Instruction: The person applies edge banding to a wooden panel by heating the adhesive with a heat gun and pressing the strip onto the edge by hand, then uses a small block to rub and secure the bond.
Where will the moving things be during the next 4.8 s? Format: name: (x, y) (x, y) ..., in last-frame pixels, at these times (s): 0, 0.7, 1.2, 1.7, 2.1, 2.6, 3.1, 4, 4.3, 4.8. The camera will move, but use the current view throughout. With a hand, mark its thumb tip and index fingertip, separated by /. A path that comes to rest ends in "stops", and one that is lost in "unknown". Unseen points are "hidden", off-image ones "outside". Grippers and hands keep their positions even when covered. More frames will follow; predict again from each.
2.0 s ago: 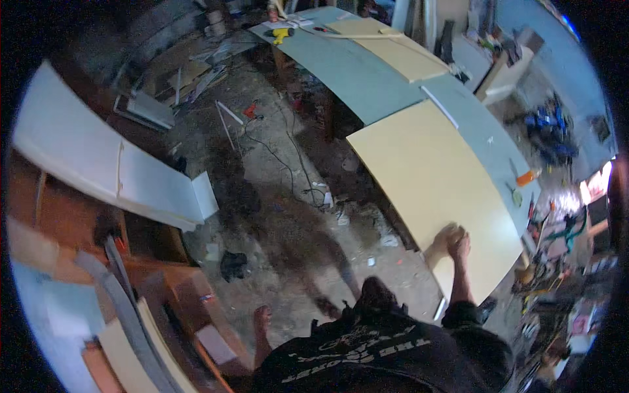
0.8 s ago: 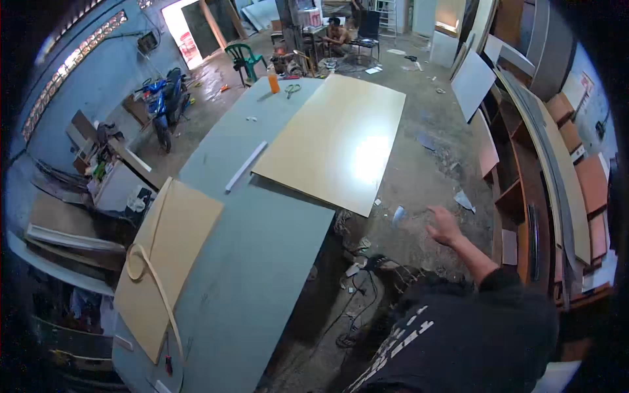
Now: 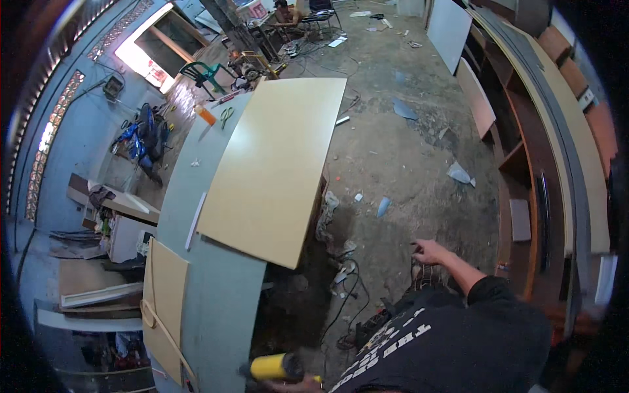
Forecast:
yellow heat gun: (273, 367) (459, 120) (422, 44) outside (301, 14) (259, 53) (251, 99) (259, 104) (244, 99) (241, 108)
long beige edge banding strip: hidden (264, 81) (264, 81) (264, 81) (264, 81) (264, 81) (264, 81) (258, 90) (254, 73) (252, 71)
left hand: (292, 345)/(268, 356) (450, 140)/(439, 113) (373, 76)/(361, 76) (350, 72)/(344, 77) (315, 71)/(315, 74) (360, 86)/(358, 85) (305, 99)/(305, 98) (262, 92)/(269, 100) (260, 89)/(266, 93) (263, 89)/(264, 92)
right hand: (415, 257)/(414, 241) (449, 137)/(444, 136) (423, 58)/(420, 56) (351, 13)/(346, 16) (315, 26)/(309, 30) (273, 55)/(273, 58) (254, 89)/(254, 94) (267, 95)/(267, 99) (251, 92)/(252, 94) (239, 94)/(242, 97)

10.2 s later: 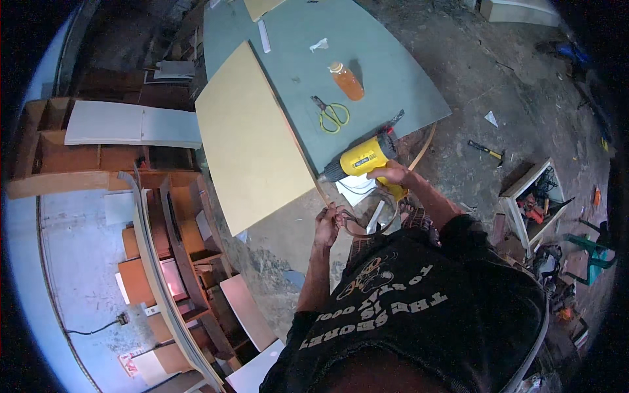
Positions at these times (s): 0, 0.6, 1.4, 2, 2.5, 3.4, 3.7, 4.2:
yellow heat gun: (363, 157) (369, 161) (369, 161) (366, 151) (322, 121) (297, 97) stops
long beige edge banding strip: (366, 236) (365, 236) (366, 237) (341, 219) (380, 199) (383, 204) (374, 212) (366, 218)
left hand: (332, 205)/(336, 202) (332, 206)/(336, 203) (333, 208)/(335, 203) (330, 207)/(335, 206) (341, 210)/(346, 208) (325, 210)/(332, 209) (315, 213)/(320, 214) (306, 221)/(312, 223)
right hand: (370, 177)/(367, 174) (375, 178)/(372, 175) (376, 180)/(372, 174) (389, 186)/(378, 147) (341, 154)/(340, 114) (410, 178)/(413, 173) (404, 177)/(405, 183) (390, 185)/(390, 190)

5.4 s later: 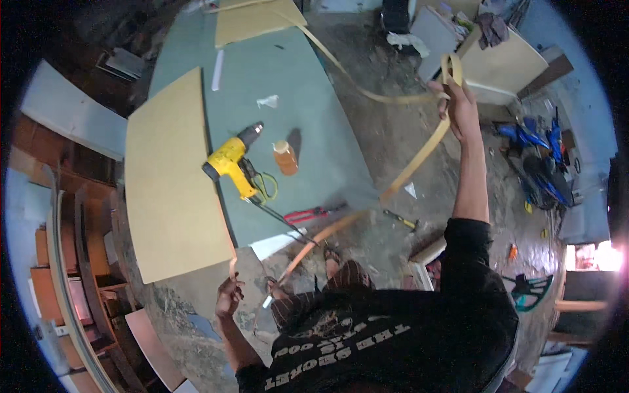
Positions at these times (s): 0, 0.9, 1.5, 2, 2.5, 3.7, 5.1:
long beige edge banding strip: (418, 159) (368, 138) (300, 109) (176, 103) (212, 130) (274, 262) (248, 261)
left hand: (233, 280)/(236, 274) (233, 277)/(237, 273) (247, 276)/(254, 280) (241, 275)/(245, 277) (238, 280)/(245, 278) (222, 248)/(239, 241) (219, 251)/(242, 239)
right hand: (453, 85)/(447, 85) outside unknown

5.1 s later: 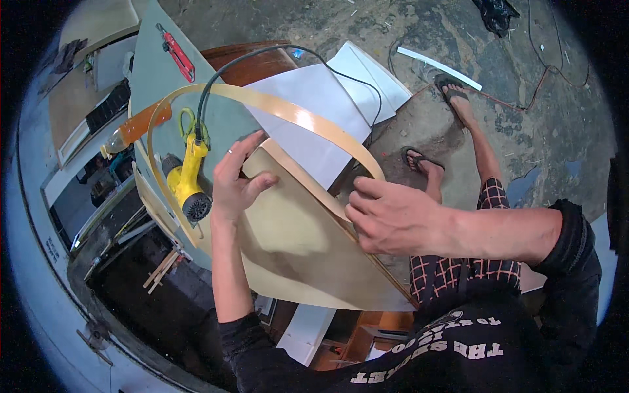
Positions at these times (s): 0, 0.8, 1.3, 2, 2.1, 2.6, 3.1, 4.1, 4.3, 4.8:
yellow heat gun: (186, 183) (186, 183) (186, 183) (186, 183) (186, 183) (186, 183) (186, 183) (186, 183) (186, 183) (195, 200)
long beige edge banding strip: (290, 113) (285, 125) (287, 133) (286, 135) (286, 135) (260, 112) (261, 112) (183, 113) (168, 105) (165, 121)
left hand: (280, 179)/(258, 135) (281, 180)/(251, 133) (271, 154)/(247, 122) (318, 176)/(242, 158) (322, 181)/(245, 161) (328, 193)/(253, 184) (339, 194)/(266, 181) (350, 197)/(279, 191) (348, 188)/(283, 193) (342, 181)/(289, 189)
right hand: (382, 230)/(389, 223) (368, 236)/(374, 229) (363, 243)/(368, 229) (360, 245)/(364, 229) (360, 245)/(363, 228) (363, 237)/(366, 221) (376, 224)/(374, 213) (318, 127)/(297, 108) (216, 134)/(201, 130) (209, 163)/(198, 160)

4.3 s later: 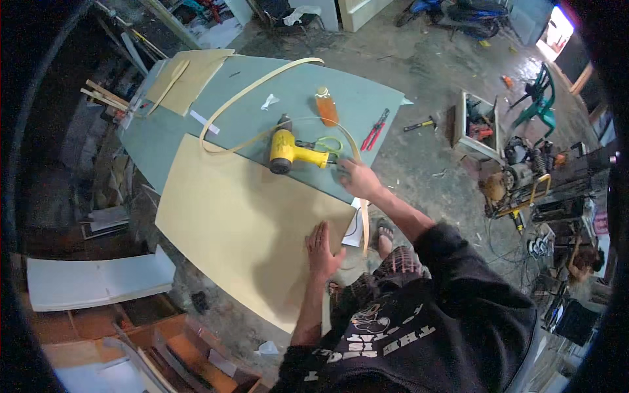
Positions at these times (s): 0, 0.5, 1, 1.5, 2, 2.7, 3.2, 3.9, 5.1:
yellow heat gun: (283, 148) (282, 163) (381, 77) (344, 94) (340, 107) (344, 100) stops
long beige edge banding strip: (349, 138) (335, 132) (292, 141) (393, 123) (376, 148) (323, 185) (322, 177) (425, 301) (206, 349)
small white cloth scrap: (269, 101) (269, 101) (269, 101) (269, 101) (269, 101) (319, 86) hidden hidden hidden
left hand: (343, 250)/(325, 223) (348, 246)/(331, 226) (367, 214)/(346, 205) (409, 207)/(384, 206) (402, 212)/(388, 215) (389, 215)/(381, 217) (395, 226)/(384, 225) (381, 261)/(368, 253) (278, 360)/(277, 355)
right hand: (344, 177)/(341, 165) (322, 174)/(316, 163) (411, 109)/(401, 99) (375, 105)/(370, 97) (374, 115)/(367, 102) (330, 80)/(324, 72) (316, 73)/(313, 70) unknown

